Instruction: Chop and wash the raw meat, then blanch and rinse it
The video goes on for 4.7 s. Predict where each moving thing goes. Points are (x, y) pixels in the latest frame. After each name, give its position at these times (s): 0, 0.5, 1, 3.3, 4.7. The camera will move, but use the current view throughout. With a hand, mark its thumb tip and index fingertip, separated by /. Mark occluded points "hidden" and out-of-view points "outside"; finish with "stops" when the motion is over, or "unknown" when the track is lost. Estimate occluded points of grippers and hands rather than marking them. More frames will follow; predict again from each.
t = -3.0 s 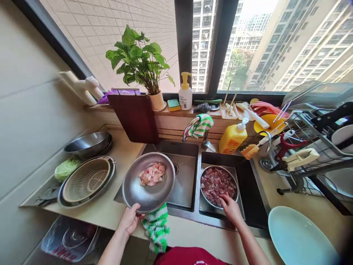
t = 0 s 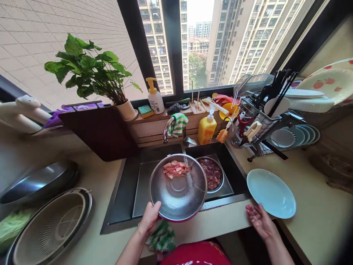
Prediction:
round metal mesh strainer: (178, 187) (170, 180) (148, 179) hidden (167, 184)
pale blue plate: (271, 193) (267, 194) (178, 197) hidden hidden
pale pink fatty meat pieces: (176, 169) (168, 166) (145, 169) hidden hidden
left hand: (164, 202)/(161, 209) (159, 198)/(159, 201) (133, 205)/(136, 204) unknown
right hand: (255, 204)/(253, 205) (259, 208)/(263, 204) (190, 204)/(190, 203) (219, 168)/(219, 168) unknown

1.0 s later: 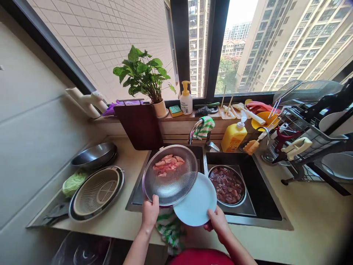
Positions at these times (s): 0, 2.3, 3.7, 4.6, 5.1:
round metal mesh strainer: (170, 174) hidden (186, 184) (196, 179) (193, 182)
chopped red meat pieces: (226, 185) (226, 185) hidden (205, 180) (200, 181)
right hand: (207, 211)/(206, 210) (243, 182)/(242, 182) unknown

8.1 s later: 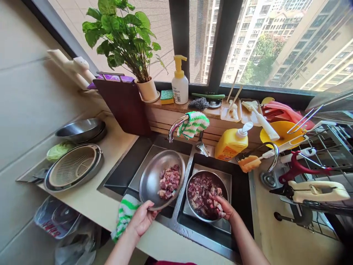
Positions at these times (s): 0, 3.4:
round metal mesh strainer: (162, 180) (159, 187)
chopped red meat pieces: (169, 182) (161, 185)
right hand: (211, 196)/(210, 197) (199, 181)/(199, 178)

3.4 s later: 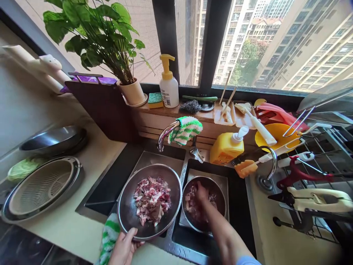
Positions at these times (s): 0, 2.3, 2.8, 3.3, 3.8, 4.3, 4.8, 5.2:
handful of red meat pieces: hidden hidden hidden hidden (198, 202) (166, 207) (186, 209) (190, 210)
right hand: (195, 188)/(195, 185) (195, 199)/(196, 200) (193, 202)/(194, 203) unknown

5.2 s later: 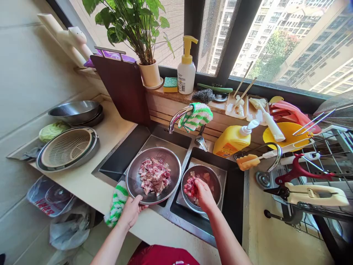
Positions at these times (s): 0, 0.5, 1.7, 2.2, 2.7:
right hand: (194, 179)/(189, 182) (192, 182)/(187, 181) (191, 168)/(189, 163) (189, 190)/(191, 181) unknown

